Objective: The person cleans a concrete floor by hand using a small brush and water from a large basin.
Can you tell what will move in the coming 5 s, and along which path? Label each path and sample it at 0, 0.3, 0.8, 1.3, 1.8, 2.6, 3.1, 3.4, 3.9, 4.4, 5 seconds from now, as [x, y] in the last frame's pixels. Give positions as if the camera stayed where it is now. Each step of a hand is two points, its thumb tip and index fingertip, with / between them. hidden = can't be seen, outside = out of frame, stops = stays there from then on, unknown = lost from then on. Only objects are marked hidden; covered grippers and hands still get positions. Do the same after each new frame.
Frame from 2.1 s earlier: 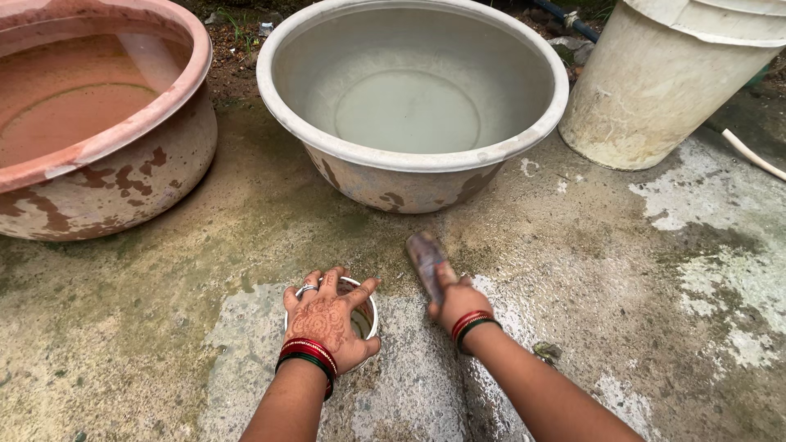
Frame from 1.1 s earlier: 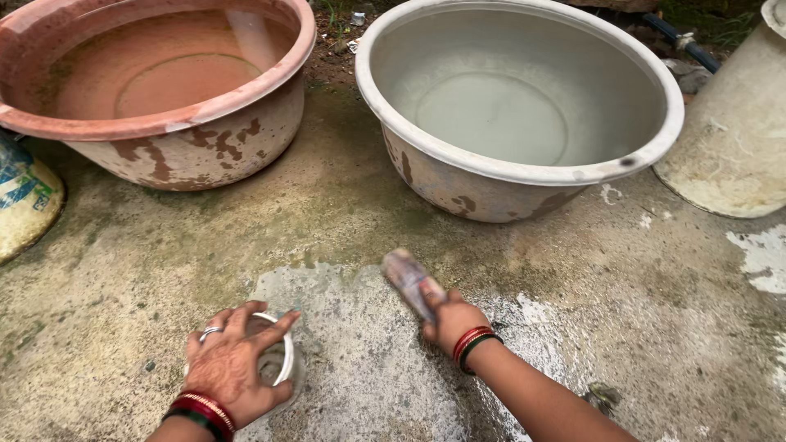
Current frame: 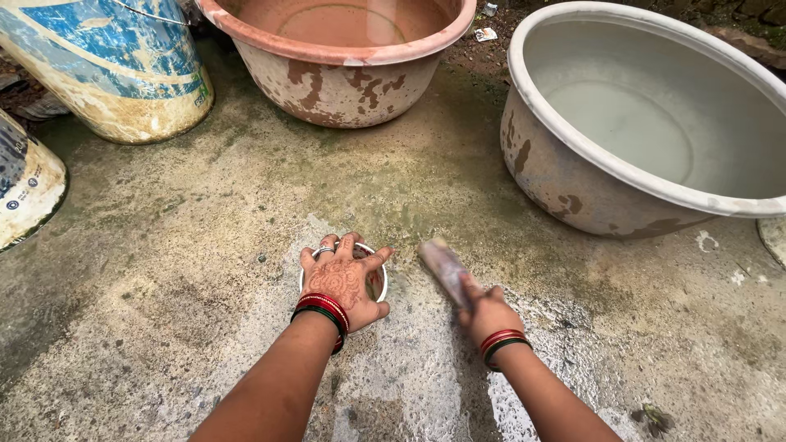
small oblong scrub brush: [448, 274] [453, 286] [451, 287] [450, 261] [480, 244] [418, 266] [469, 264] [474, 270] [464, 286] [489, 304] [485, 240]
small white plastic tub with red stains: [344, 277] [343, 278] [341, 285] [334, 286] [326, 294] [321, 297] [326, 290] [326, 296] [323, 305] [325, 296] [325, 296]
left hand: [385, 314]/[389, 252] [381, 313]/[386, 251] [382, 313]/[386, 254] [382, 316]/[387, 253] [381, 319]/[386, 256] [379, 322]/[381, 257] [383, 316]/[382, 252] [382, 323]/[379, 258] [382, 325]/[378, 266] [446, 321]/[430, 255] [469, 258]/[482, 227]
right hand: [464, 310]/[464, 276] [464, 331]/[466, 290] [460, 328]/[463, 288] [465, 299]/[469, 266] [487, 278]/[496, 250] [438, 305]/[435, 267] [480, 303]/[488, 264] [466, 309]/[485, 271] [462, 328]/[475, 285] [516, 319]/[540, 296] [524, 336]/[556, 314]

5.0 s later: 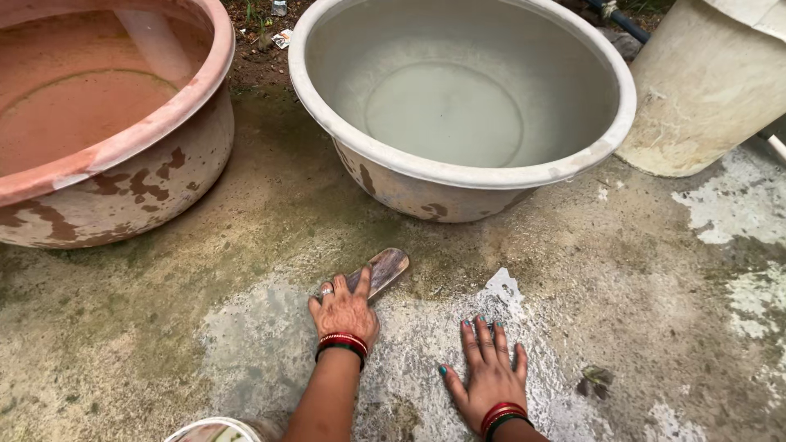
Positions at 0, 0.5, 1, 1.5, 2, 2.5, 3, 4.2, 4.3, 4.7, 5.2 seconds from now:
small oblong scrub brush: [372, 277] [381, 277] [391, 277] [404, 282] [410, 284] [392, 284] [376, 288] [391, 255] [389, 253] [422, 241] [442, 247]
left hand: [363, 307]/[363, 265] [384, 303]/[371, 263] [397, 306]/[387, 271] [406, 319]/[399, 279] [415, 314]/[403, 274] [395, 316]/[384, 278] [384, 321]/[369, 283] [380, 344]/[355, 308] [378, 341]/[355, 304] [379, 334]/[355, 301] [376, 331]/[353, 299]
right hand: [447, 366]/[469, 323] [444, 375]/[467, 330] [441, 377]/[476, 331] [443, 377]/[480, 336] [436, 377]/[457, 335] [442, 379]/[461, 334] [436, 374]/[459, 325] [402, 283]/[395, 252] [397, 281]/[393, 251] [428, 268]/[424, 243] [440, 271]/[448, 251]

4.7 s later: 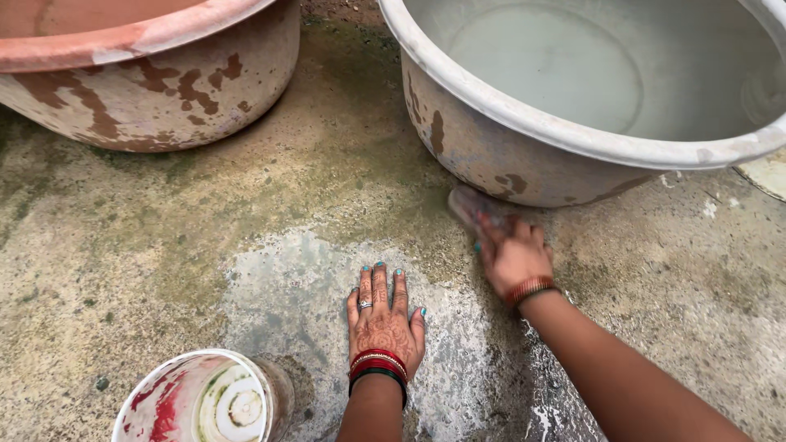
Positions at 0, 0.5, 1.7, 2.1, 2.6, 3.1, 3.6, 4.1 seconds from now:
small oblong scrub brush: [479, 217] [500, 227] [431, 266] [428, 255] [421, 253] [420, 233] [455, 209] [450, 197]
right hand: [481, 249]/[480, 220] [495, 254]/[506, 234] [445, 294]/[440, 267] [435, 288]/[436, 257] [436, 283]/[433, 254] [429, 265]/[428, 235] [446, 238]/[455, 210] [438, 222]/[452, 189]

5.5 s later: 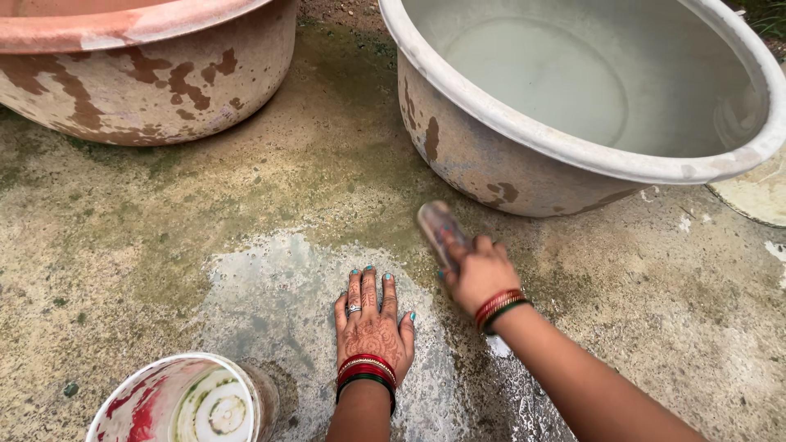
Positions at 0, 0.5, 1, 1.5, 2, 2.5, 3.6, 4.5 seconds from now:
small oblong scrub brush: [446, 238] [445, 257] [444, 268] [449, 280] [514, 286] [506, 281] [477, 258] [442, 268]
left hand: [405, 313]/[384, 271] [404, 316]/[384, 275] [404, 313]/[382, 275] [393, 439]/[360, 311] outside/[368, 320] outside/[364, 316] outside/[364, 310] [400, 439]/[364, 307]
right hand: [445, 272]/[448, 242] [449, 294]/[449, 266] [455, 302]/[448, 264] [454, 318]/[451, 278] [527, 320]/[499, 266] [499, 308]/[511, 275] [471, 293]/[483, 271] [447, 308]/[446, 274]

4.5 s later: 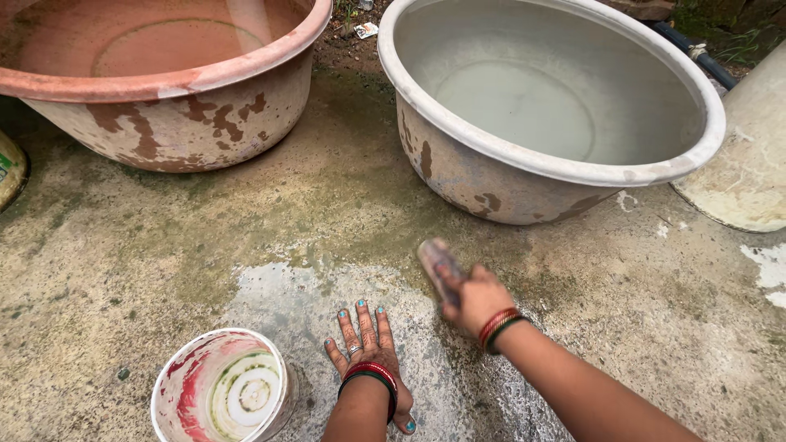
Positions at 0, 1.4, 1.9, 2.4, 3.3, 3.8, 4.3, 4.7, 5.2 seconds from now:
small oblong scrub brush: [443, 274] [408, 279] [404, 304] [419, 320] [395, 270] [385, 274] [372, 284] [390, 273] [429, 296]
left hand: [406, 423]/[374, 308] [406, 424]/[372, 310] [413, 332]/[404, 277] [392, 339]/[404, 294] [392, 308]/[365, 269] [394, 304]/[369, 265] [388, 320]/[357, 278] [395, 309]/[377, 262] [419, 326]/[415, 284]
right hand: [448, 309]/[447, 280] [426, 309]/[407, 283] [448, 316]/[413, 308] [432, 331]/[420, 312] [495, 352]/[474, 291] [496, 345]/[475, 287] [501, 351]/[478, 291] [497, 351]/[476, 288] [494, 352]/[476, 293]

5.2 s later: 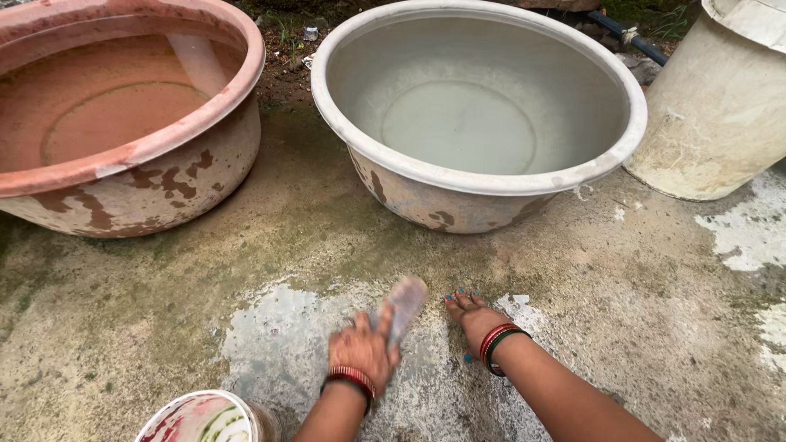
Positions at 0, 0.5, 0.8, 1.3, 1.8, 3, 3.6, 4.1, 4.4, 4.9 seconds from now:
small oblong scrub brush: [399, 313] [422, 362] [404, 342] [414, 315] [349, 309] [403, 353] [387, 330] [358, 323] [365, 322] [352, 292]
left hand: [392, 345]/[385, 304] [403, 406]/[417, 352] [402, 385]/[393, 333] [414, 357]/[403, 313] [367, 346]/[340, 308] [396, 397]/[388, 346] [385, 372]/[378, 326] [371, 365]/[346, 320] [381, 367]/[353, 323] [356, 322]/[334, 307]
right hand: [472, 356]/[448, 300] [476, 354]/[447, 295] [471, 350]/[442, 293] [481, 357]/[454, 300] [472, 354]/[445, 296] [474, 357]/[447, 297] [477, 355]/[448, 296] [478, 356]/[447, 298] [469, 360]/[446, 315] [535, 140]/[555, 133]

